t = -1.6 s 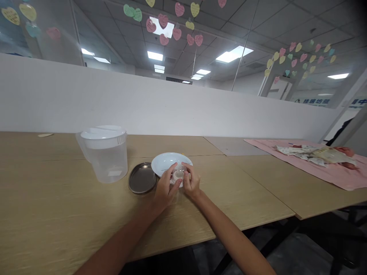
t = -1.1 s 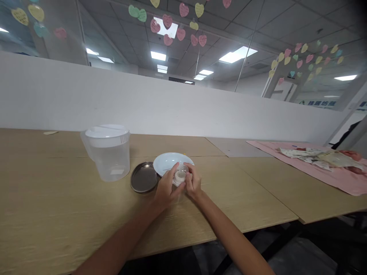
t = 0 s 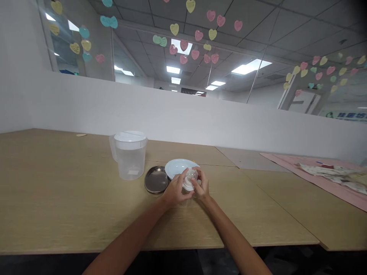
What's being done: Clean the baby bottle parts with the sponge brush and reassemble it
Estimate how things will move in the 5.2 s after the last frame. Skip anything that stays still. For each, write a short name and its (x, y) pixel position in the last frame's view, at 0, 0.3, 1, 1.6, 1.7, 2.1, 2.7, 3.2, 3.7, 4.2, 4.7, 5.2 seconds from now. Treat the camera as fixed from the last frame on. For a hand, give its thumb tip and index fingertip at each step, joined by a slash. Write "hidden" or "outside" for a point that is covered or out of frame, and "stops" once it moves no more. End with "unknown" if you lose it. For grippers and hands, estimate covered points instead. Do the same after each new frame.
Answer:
clear dome bottle cap: (192, 176) (191, 175) (206, 171) (202, 169) (200, 171) (193, 172) hidden hidden hidden hidden hidden hidden
right hand: (192, 180)/(193, 170) (191, 179)/(192, 170) (203, 178)/(210, 167) (201, 172)/(203, 164) (198, 173)/(199, 165) (197, 176)/(191, 170) (193, 173)/(189, 179) (194, 172)/(190, 178) (195, 172)/(191, 176) (188, 185)/(190, 181) (191, 183)/(188, 179) (191, 182)/(188, 175)

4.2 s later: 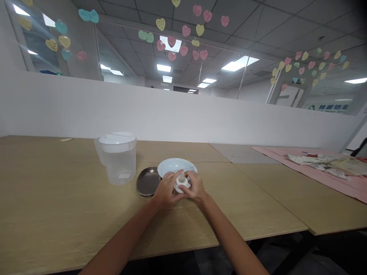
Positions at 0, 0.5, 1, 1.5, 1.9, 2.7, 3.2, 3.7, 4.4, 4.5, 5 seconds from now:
white nipple collar with straw: (182, 181) (182, 181) (181, 181) (182, 181) (182, 180) (185, 180) (189, 172) (205, 161) (204, 163) (204, 164) (193, 169)
right hand: (180, 185)/(183, 181) (183, 183)/(180, 179) (183, 182)/(181, 175) (188, 177)/(183, 170) (190, 179)/(187, 165) (189, 189)/(182, 168) (191, 179)/(189, 166) (208, 163)/(207, 158) unknown

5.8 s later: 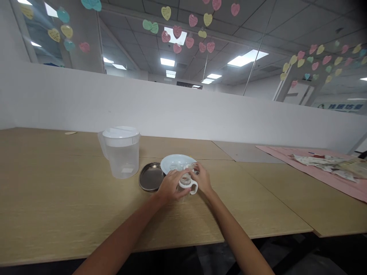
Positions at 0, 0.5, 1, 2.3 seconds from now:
right hand: (188, 170)/(191, 166) (197, 162)/(196, 162) (197, 163)/(200, 165) (192, 167)/(189, 163)

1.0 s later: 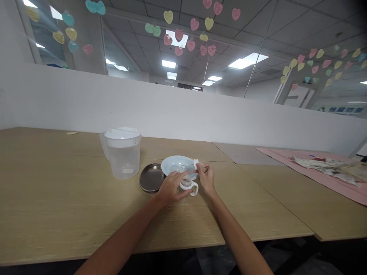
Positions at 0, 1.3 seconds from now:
white nipple collar with straw: (196, 164) (190, 171)
right hand: (198, 164)/(201, 166) (193, 168)/(190, 164)

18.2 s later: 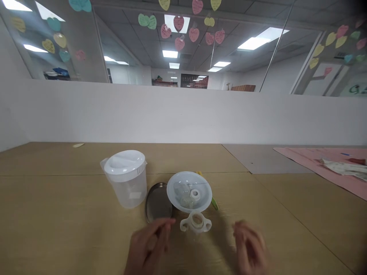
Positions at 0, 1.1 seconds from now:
right hand: (229, 237)/(226, 227) (209, 195)/(207, 189)

